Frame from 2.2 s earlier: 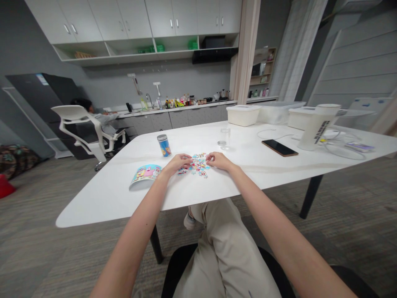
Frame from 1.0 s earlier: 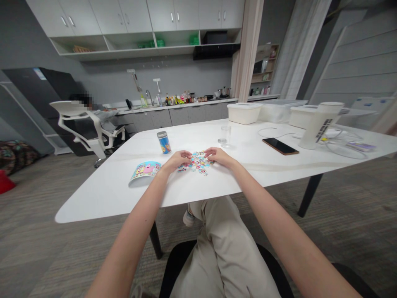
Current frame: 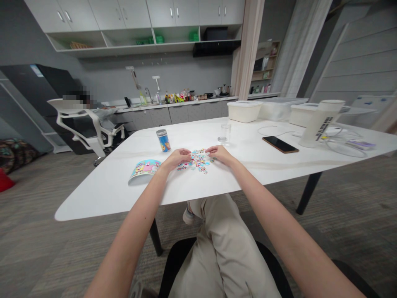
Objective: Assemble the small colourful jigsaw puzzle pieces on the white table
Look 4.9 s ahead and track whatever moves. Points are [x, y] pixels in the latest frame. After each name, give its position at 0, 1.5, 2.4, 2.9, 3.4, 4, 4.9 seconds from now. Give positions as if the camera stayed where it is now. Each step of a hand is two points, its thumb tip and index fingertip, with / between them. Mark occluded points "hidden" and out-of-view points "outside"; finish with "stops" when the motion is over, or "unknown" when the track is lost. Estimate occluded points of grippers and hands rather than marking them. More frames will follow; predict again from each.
left hand: [193, 160]/[190, 154] [188, 155]/[186, 153] [187, 159]/[191, 157] [179, 157]/[182, 155] [180, 158]/[183, 156] [197, 165]/[201, 167] [196, 163]/[199, 164]
right hand: [209, 157]/[205, 153] [209, 158]/[206, 152] [213, 154]/[206, 152] [221, 151]/[217, 150] [222, 154]/[216, 151] [202, 177]/[196, 172] [220, 162]/[219, 154]

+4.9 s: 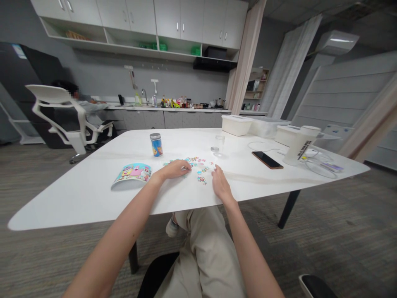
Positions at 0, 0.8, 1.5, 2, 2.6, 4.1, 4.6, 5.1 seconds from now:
small colourful jigsaw puzzle pieces: [196, 166] [188, 165] [191, 165] [190, 165] [188, 166] stops
left hand: [188, 171]/[191, 172] [173, 178]/[174, 163] [184, 172]/[183, 167] [180, 170]/[181, 165] [175, 176]/[178, 168] [170, 169]/[180, 163] [175, 166]/[177, 162] [174, 167]/[176, 164]
right hand: [212, 172]/[211, 165] [206, 176]/[208, 168] [205, 176]/[204, 172] [205, 177]/[203, 173] stops

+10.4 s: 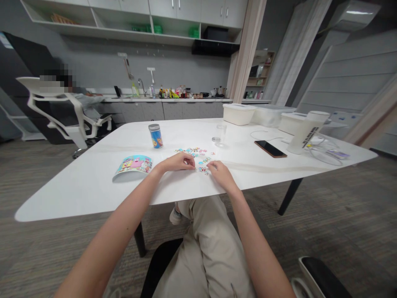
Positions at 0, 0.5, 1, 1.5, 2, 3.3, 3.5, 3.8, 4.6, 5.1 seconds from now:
small colourful jigsaw puzzle pieces: [197, 156] [196, 156] [192, 157] [192, 156] [192, 157] [185, 156] stops
left hand: [195, 169]/[193, 169] [191, 167]/[194, 168] [190, 171]/[193, 171] [186, 170]/[186, 169] [174, 164]/[173, 165] [197, 177]/[201, 173] [196, 177]/[200, 172] [195, 176]/[198, 171] [197, 168]/[197, 168] [192, 170]/[198, 171]
right hand: [209, 165]/[206, 167] [208, 166]/[205, 167] [210, 167]/[204, 166] [204, 170]/[201, 169] [212, 167]/[205, 166] [215, 156]/[210, 153] [213, 155]/[210, 155] [214, 156]/[211, 155] [213, 158]/[211, 158] [207, 164]/[204, 162]

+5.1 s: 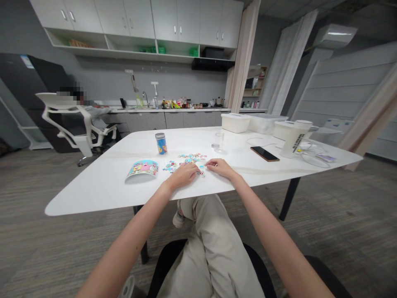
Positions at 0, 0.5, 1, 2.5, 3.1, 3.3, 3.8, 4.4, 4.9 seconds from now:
left hand: [194, 173]/[200, 174] [193, 174]/[199, 174] [196, 176]/[204, 172] [175, 166]/[173, 166] [194, 172]/[180, 164] [194, 168]/[183, 159] [190, 159]/[192, 158] [186, 159]/[189, 158] [191, 160]/[195, 159]
right hand: [208, 167]/[205, 166] [215, 167]/[213, 167] [218, 165]/[215, 166] [213, 169]/[207, 166] [213, 170]/[208, 168] [213, 170]/[207, 166] stops

